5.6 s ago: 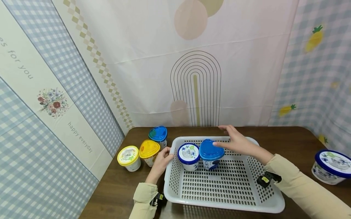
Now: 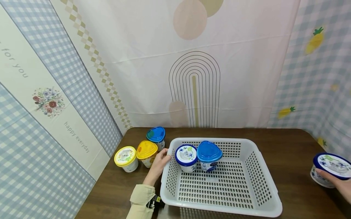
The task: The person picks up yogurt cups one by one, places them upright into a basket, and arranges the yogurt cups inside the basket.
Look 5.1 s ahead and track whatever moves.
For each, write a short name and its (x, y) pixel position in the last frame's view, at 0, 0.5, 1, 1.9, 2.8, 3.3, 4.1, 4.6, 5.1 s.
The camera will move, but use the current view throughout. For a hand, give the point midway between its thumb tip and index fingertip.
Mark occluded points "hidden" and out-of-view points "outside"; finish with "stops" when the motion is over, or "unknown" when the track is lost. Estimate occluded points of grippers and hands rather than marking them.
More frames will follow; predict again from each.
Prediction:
yogurt cup with round blue-rimmed lid: hidden hidden hidden (315, 146) (286, 132) (271, 131) (254, 135) (247, 139) (242, 141)

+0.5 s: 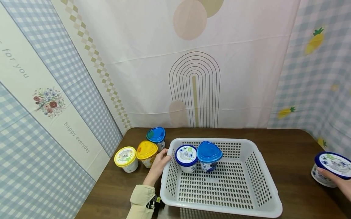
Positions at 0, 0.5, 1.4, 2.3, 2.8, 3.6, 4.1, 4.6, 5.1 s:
yogurt cup with round blue-rimmed lid: hidden hidden (315, 146) (286, 133) (271, 132) (254, 135) (247, 140) (242, 142) (238, 147)

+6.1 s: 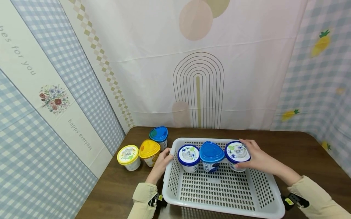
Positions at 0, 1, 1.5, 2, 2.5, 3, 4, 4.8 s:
right hand: (238, 152) (237, 153) (236, 154) (236, 156) (237, 157) (237, 158) (245, 148) (259, 146)

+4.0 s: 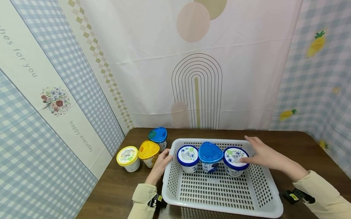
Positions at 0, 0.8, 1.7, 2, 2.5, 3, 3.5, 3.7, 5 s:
left hand: (175, 155) (175, 155) (175, 154) (174, 155) (174, 155) (171, 159) (158, 153) (147, 149) (129, 153)
right hand: (243, 148) (257, 146) (258, 155) stops

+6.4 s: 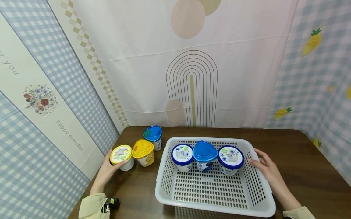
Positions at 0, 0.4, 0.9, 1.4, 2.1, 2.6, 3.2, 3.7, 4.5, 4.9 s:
yogurt cup with round yellow-rimmed lid: (122, 157) (122, 157) (121, 158) (110, 154) (120, 140) (142, 136) (166, 146) (185, 164) (191, 177) (196, 176)
left hand: (119, 155) (120, 155) (119, 155) (109, 151) (116, 137) (139, 133) (164, 141) (181, 157) (188, 170) (193, 170)

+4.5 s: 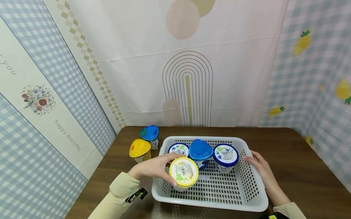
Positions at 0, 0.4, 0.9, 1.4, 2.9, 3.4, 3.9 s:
yogurt cup with round yellow-rimmed lid: (184, 173) (189, 173) (193, 172) (195, 167) (217, 180) (228, 181) (231, 183)
left hand: (183, 168) (189, 168) (193, 167) (195, 163) (216, 176) (226, 177) (230, 178)

